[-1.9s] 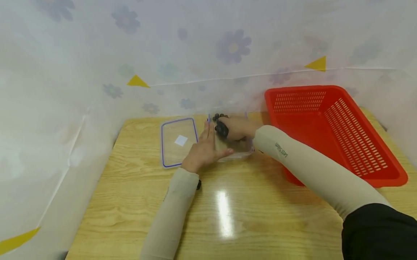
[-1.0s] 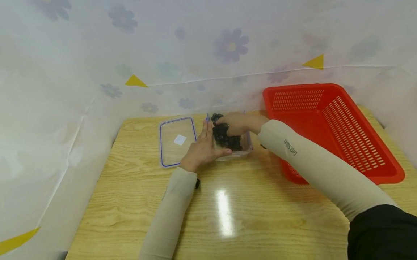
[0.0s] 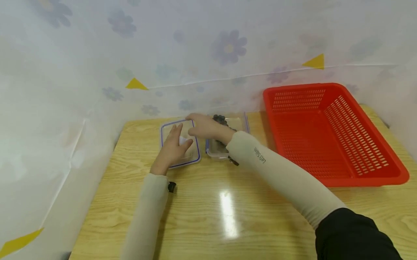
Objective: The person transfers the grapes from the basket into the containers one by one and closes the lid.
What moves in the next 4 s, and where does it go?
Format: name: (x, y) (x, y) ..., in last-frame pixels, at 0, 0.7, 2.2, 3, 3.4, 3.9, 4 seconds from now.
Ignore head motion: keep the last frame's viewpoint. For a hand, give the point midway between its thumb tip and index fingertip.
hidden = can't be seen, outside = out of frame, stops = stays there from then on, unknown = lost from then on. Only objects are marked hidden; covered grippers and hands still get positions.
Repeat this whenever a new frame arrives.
clear lid with blue rim: (180, 142) (179, 143) (169, 115) (184, 112) (194, 114) (211, 120) (215, 120)
left hand: (189, 131) (171, 138) (152, 118) (159, 121) (177, 127) (191, 123) (196, 122)
right hand: (189, 124) (184, 131) (194, 105) (207, 109) (213, 110) (230, 117) (234, 117)

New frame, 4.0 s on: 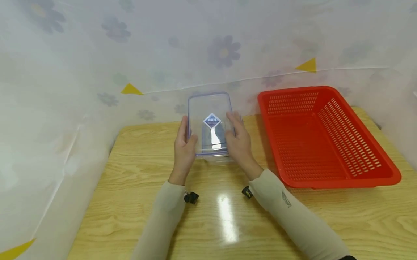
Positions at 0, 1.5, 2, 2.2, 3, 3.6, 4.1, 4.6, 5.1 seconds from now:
clear lid with blue rim: (211, 123) (223, 133) stops
left hand: (192, 126) (208, 131) stops
right hand: (229, 121) (238, 130) (244, 126) (248, 129) (244, 125) (236, 123) (233, 124) (233, 124) unknown

